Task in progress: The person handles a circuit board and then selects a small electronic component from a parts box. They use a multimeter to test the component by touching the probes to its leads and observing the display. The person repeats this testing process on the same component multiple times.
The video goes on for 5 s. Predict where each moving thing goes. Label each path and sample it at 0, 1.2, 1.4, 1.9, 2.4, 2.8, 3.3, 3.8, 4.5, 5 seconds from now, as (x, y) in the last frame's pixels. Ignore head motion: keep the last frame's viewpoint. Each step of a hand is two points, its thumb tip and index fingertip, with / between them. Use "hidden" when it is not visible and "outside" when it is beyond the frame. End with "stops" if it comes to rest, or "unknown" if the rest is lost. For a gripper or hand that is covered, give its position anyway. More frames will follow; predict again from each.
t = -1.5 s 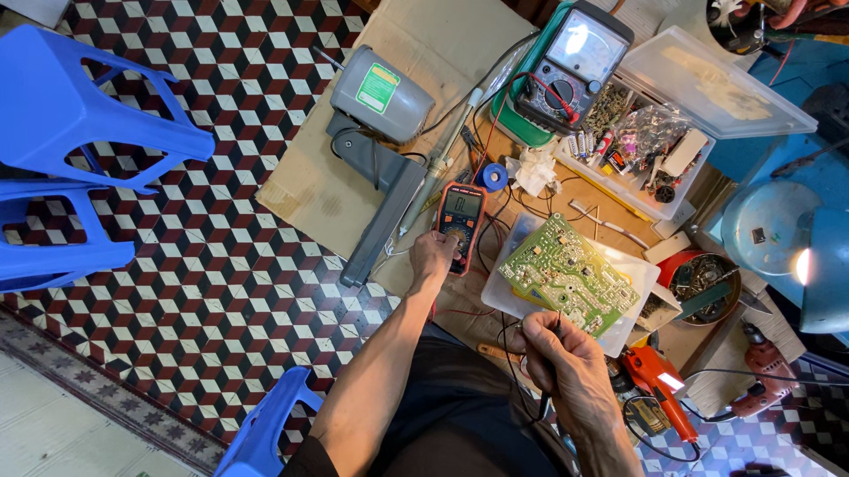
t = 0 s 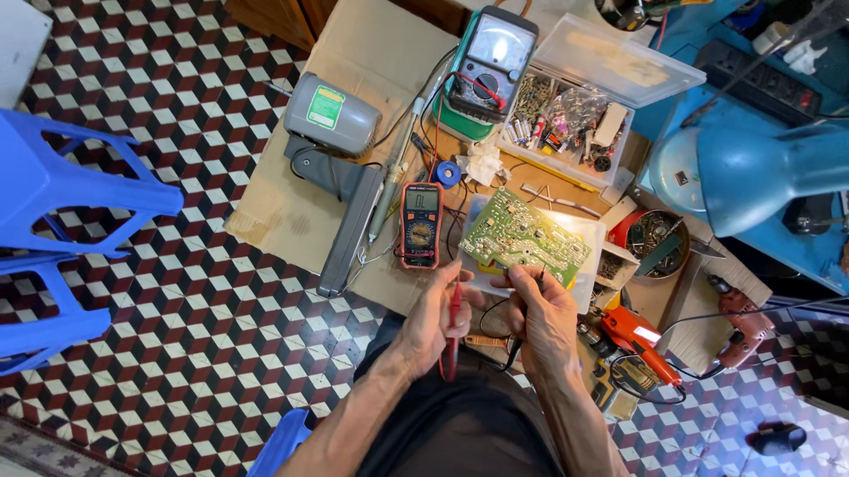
black test probe: (519, 334) (571, 345) (570, 342) (554, 348) (551, 349) (549, 346) (520, 339) (507, 335) (510, 332) (486, 346)
red test probe: (454, 325) (511, 331) (512, 328) (508, 326) hidden hidden hidden hidden hidden hidden
small electronic component: hidden (547, 300) (547, 297) (547, 298) (540, 300) (536, 299) (498, 296) (485, 299) (487, 295) (464, 308)
left hand: (450, 266)/(469, 281) (538, 305)/(539, 296) (538, 300)/(541, 294) (534, 297)/(538, 291) (530, 299)/(532, 293) (525, 301)/(526, 295) (488, 301)/(490, 295) (477, 296)/(480, 293) (480, 294)/(484, 291) (458, 313)/(459, 309)
right hand: (520, 270)/(512, 276) (567, 290)/(560, 300) (566, 286)/(560, 295) (566, 303)/(541, 285) (564, 306)/(541, 285) (558, 303)/(538, 286) (519, 302)/(500, 287) (502, 305)/(489, 287) (503, 298)/(492, 284) (474, 315)/(466, 302)

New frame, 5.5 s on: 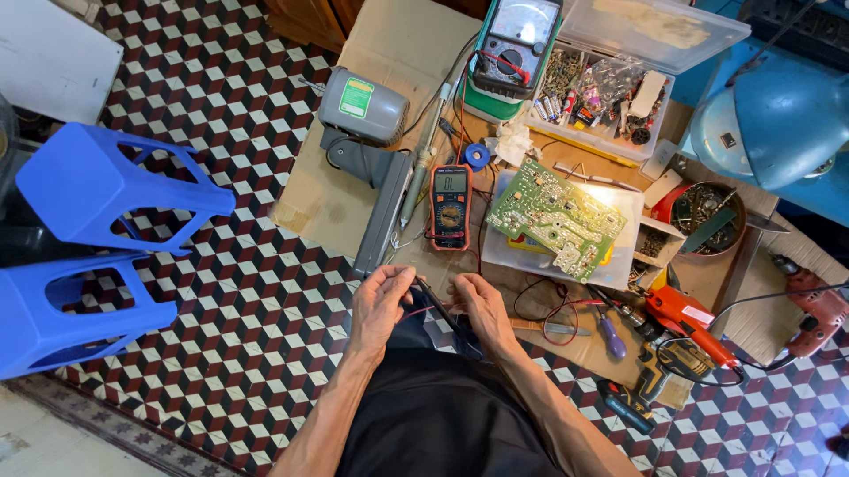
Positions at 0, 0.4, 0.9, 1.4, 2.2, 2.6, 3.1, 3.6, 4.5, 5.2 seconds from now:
black test probe: (439, 307) (403, 284) (401, 290) (408, 293) (418, 292) (418, 291) (419, 291) (421, 286) (443, 287) (445, 291)
red test probe: (402, 310) (367, 281) (370, 270) (380, 273) (393, 269) stops
left hand: (410, 273)/(413, 275) (383, 246)/(388, 250) (384, 245)/(391, 251) (395, 247)/(399, 253) (408, 245)/(410, 252) stops
right hand: (462, 276)/(451, 279) (466, 246)/(478, 239) (460, 238)/(460, 238) (465, 251)/(463, 235) (465, 251)/(475, 244) (461, 248)/(469, 243) (460, 248)/(463, 242) (448, 255)/(458, 236) (447, 270)/(437, 263) (444, 263)/(436, 258)

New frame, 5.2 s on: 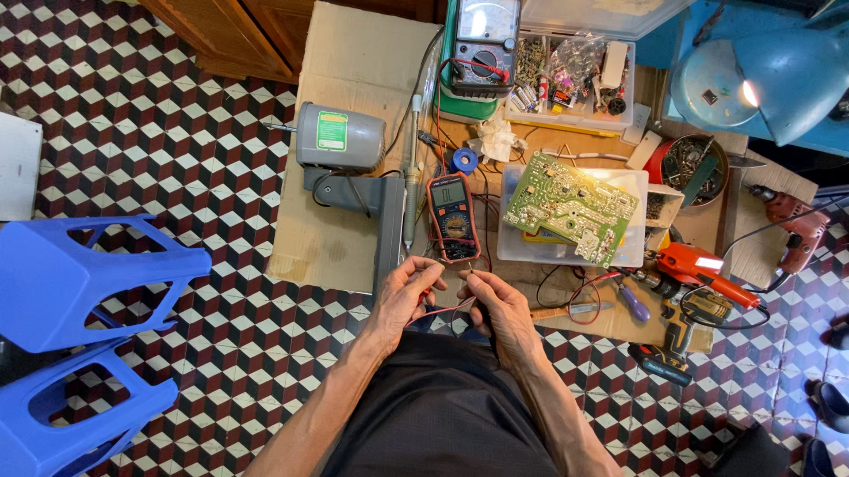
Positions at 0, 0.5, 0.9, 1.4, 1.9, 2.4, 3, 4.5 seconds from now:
black test probe: (483, 307) hidden hidden hidden hidden hidden (469, 283) (477, 296)
red test probe: (422, 298) (409, 300) (405, 300) (406, 295) (404, 298) (406, 298) (407, 292) (431, 295)
left hand: (437, 270)/(440, 273) (416, 272)/(419, 276) (412, 272)/(415, 275) (413, 268)/(417, 273) (411, 269)/(416, 273) (413, 271)/(417, 276) (415, 262)/(420, 267) (449, 273)/(454, 267)
right hand: (476, 280)/(463, 276) (453, 226)/(457, 236) (459, 227)/(457, 239) (460, 228)/(460, 238) (461, 228)/(460, 237) (464, 224)/(461, 235) (465, 254)/(449, 256) (471, 273)/(463, 269)

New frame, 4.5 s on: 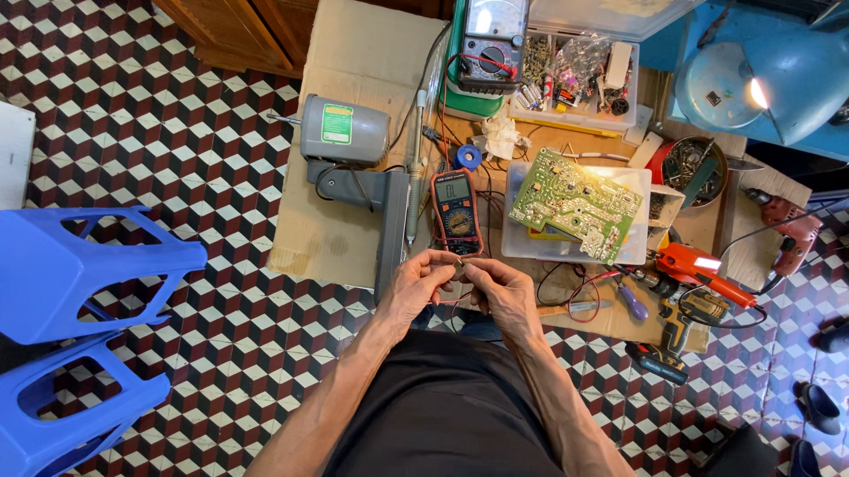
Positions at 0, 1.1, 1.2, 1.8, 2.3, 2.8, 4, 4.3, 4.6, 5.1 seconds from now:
black test probe: (479, 291) (462, 296) (458, 295) (426, 306) (425, 301) (420, 305) (340, 276) (352, 289) (374, 297) (361, 280)
red test probe: (432, 290) hidden hidden (397, 294) (393, 292) (389, 297) (308, 284) (316, 293) (333, 300) (326, 288)
left hand: (452, 268)/(456, 263) (442, 264)/(443, 267) (437, 267)/(438, 270) (408, 263)/(411, 264) (402, 260)/(405, 263) (397, 265)/(400, 268) (289, 233)/(298, 242) (299, 240)/(311, 249) (335, 255)/(343, 261) (324, 247)/(335, 245)
right hand: (473, 268)/(464, 264) (462, 269)/(454, 272) (467, 269)/(461, 271) (514, 263)/(511, 266) (497, 273)/(497, 267) (470, 249)/(478, 253) (479, 274)/(472, 285) (473, 277)/(466, 282) (454, 261)/(487, 239) (436, 246)/(479, 198)

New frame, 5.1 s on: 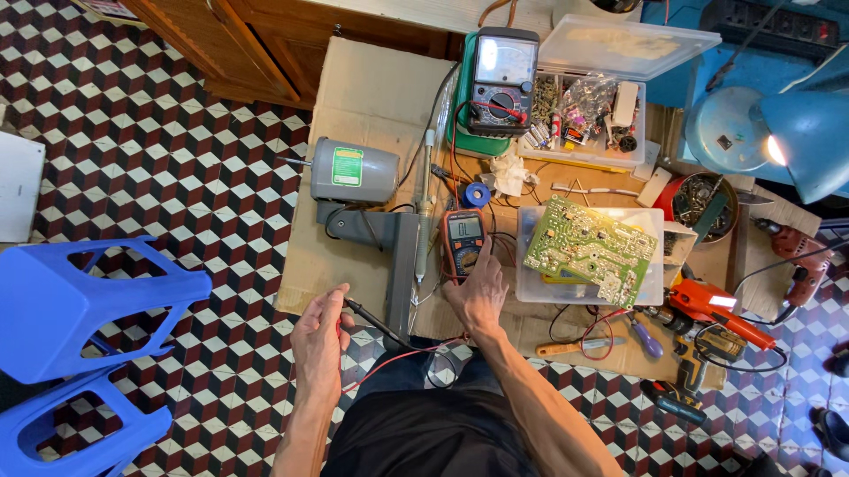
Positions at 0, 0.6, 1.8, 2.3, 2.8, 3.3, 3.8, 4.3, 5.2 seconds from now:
orange digital multimeter: (466, 245) (571, 368) (469, 413) (754, 456) (673, 407) (410, 276) (463, 244) (453, 239) (453, 239)
black test probe: (374, 322) (441, 192) (409, 182) stops
red test probe: (338, 331) hidden (384, 201) stops
pair of red and black test probes with leads: hidden hidden (723, 421) (723, 421) (682, 376) outside outside outside (593, 462)
left hand: (338, 296)/(349, 292) (425, 153)/(426, 159) (498, 441)/(518, 396) outside/(802, 446) outside/(772, 405) (425, 305)/(426, 303) (469, 263)/(455, 246) (477, 317)/(465, 302) outside
right hand: (448, 284)/(490, 235) (542, 436)/(622, 371) outside/(648, 432) (679, 421)/(684, 373) (687, 423)/(677, 404) (723, 449)/(708, 449) outside/(613, 467) outside/(575, 469) (618, 434)/(565, 425)

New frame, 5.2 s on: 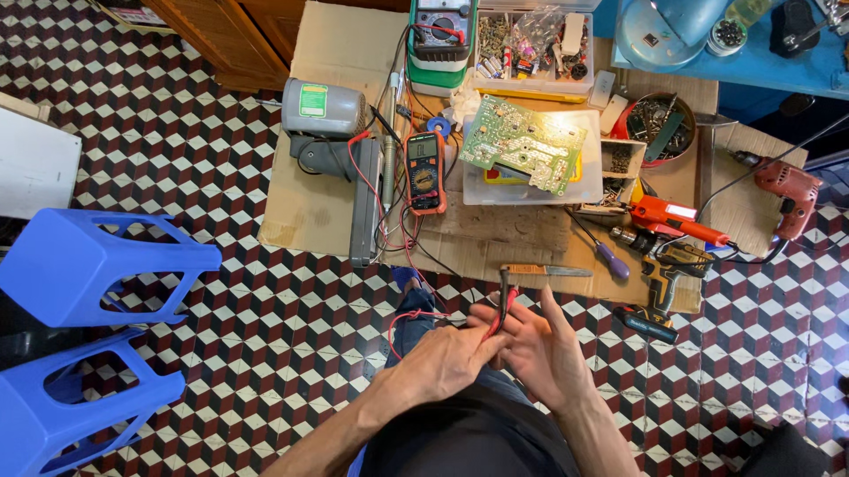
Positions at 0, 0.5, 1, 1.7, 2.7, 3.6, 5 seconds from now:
pair of red and black test probes with leads: (505, 305) (553, 343) (549, 363) (559, 367) (467, 231) (444, 195) (406, 214)
small electronic component: hidden hidden hidden hidden (423, 210) (431, 216) (396, 202)
left hand: (499, 345)/(500, 345) (472, 236)/(469, 219) (480, 223)/(479, 214) (484, 225)/(479, 217) (412, 201)/(418, 196) (422, 221)/(431, 217) (386, 198)/(390, 196)
right hand: (541, 295)/(499, 299) (568, 325)/(536, 329) (552, 348)/(530, 354) (560, 348)/(540, 354) (462, 222)/(459, 217) (440, 210)/(448, 222) (411, 217)/(406, 230)

